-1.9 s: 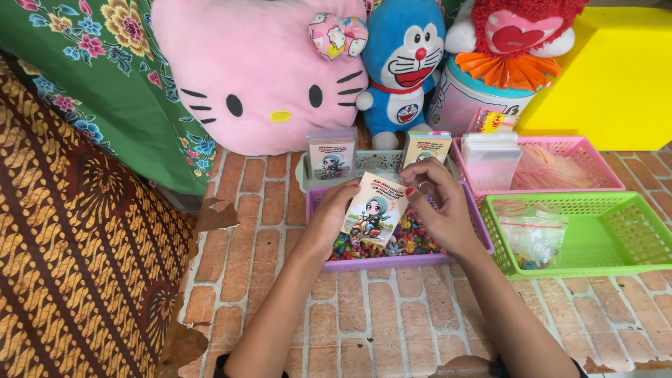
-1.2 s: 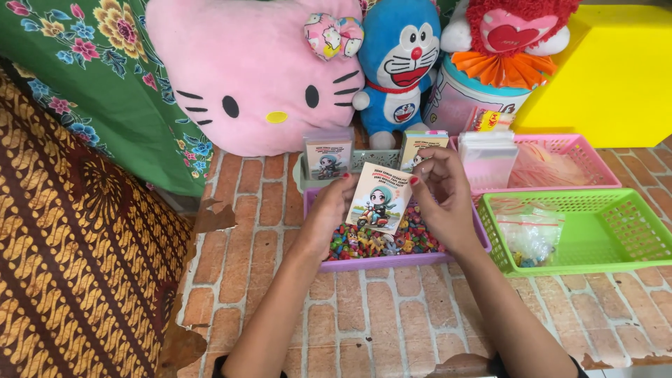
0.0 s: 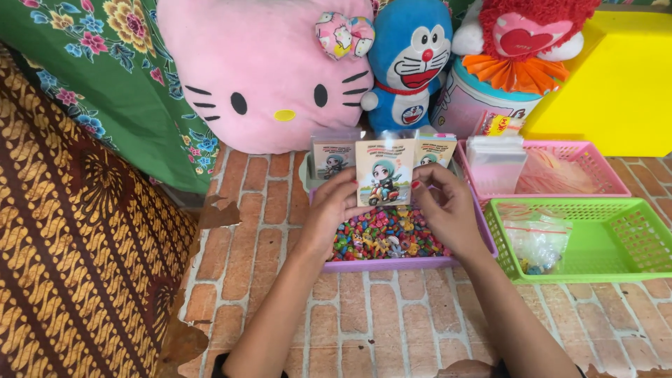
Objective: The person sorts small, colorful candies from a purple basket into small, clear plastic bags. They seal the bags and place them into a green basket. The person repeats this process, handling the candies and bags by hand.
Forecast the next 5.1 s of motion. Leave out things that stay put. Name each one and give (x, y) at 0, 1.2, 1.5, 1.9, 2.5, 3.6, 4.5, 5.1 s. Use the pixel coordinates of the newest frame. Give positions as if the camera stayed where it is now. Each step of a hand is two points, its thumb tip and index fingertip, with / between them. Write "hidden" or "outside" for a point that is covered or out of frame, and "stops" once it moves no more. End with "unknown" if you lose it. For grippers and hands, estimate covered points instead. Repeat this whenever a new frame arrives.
left hand: (355, 183)/(366, 168) (358, 177)/(364, 169) (356, 179)/(364, 172) (358, 178)/(364, 171) (359, 182)/(364, 171) (394, 203)/(385, 160) (399, 203)/(393, 164) (372, 185)/(381, 165)
right hand: (418, 186)/(409, 184) (419, 184)/(413, 181) (423, 185)/(414, 174) (425, 184)/(415, 169) (428, 182)/(420, 179) (422, 184)/(415, 186) (407, 194)/(404, 186) (399, 196)/(391, 170)

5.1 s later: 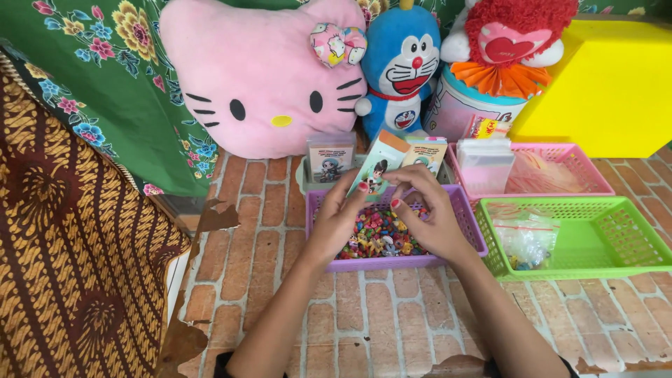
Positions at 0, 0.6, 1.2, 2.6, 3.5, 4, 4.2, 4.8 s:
left hand: (367, 188)/(375, 169) (363, 186)/(368, 166) (348, 183)/(359, 171) (351, 187)/(360, 176) stops
right hand: (393, 199)/(385, 174) (408, 190)/(405, 185) (413, 185)/(408, 188) (418, 186)/(411, 182) stops

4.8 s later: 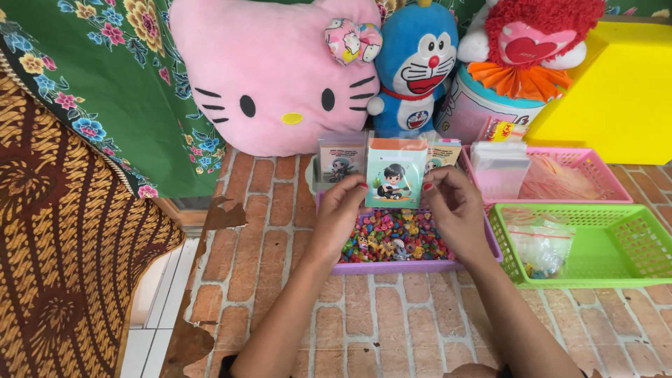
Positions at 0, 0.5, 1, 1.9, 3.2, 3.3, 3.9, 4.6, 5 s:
left hand: (366, 187)/(371, 176) (368, 187)/(373, 176) (368, 187)/(373, 176) (368, 185)/(371, 174) (368, 187)/(372, 176) (368, 187)/(375, 178) (364, 190)/(371, 177) (392, 200)/(393, 173) (382, 202)/(387, 178)
right hand: (427, 187)/(419, 184) (428, 185)/(421, 183) (428, 185)/(421, 184) (425, 188)/(418, 187) (425, 189)/(416, 185) (424, 189)/(416, 185) (423, 191)/(417, 188) (407, 203)/(401, 197) (398, 205)/(392, 199)

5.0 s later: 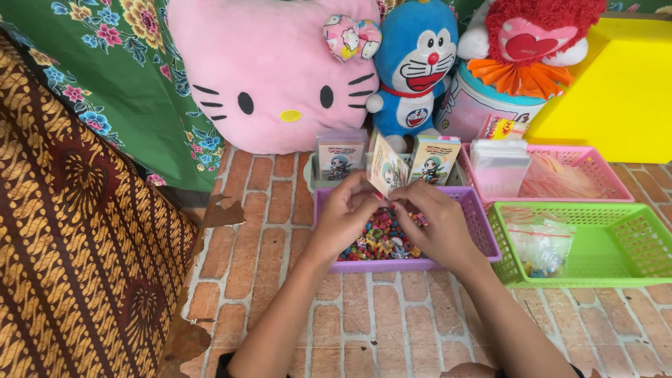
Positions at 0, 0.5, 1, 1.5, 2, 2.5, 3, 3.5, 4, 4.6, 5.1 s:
cartoon card in clear plastic sleeve: (387, 171) (385, 168) (390, 185) (390, 176) (389, 179) (390, 183) stops
left hand: (380, 200)/(385, 176) (372, 191)/(379, 179) (375, 193)/(379, 189) (363, 181)/(367, 172) (362, 181)/(367, 173) (362, 183)/(367, 174) (364, 184)/(367, 175) stops
right hand: (395, 204)/(389, 198) (398, 202)/(390, 196) (418, 186)/(416, 176) (418, 191)/(414, 188) (420, 196)/(416, 193) stops

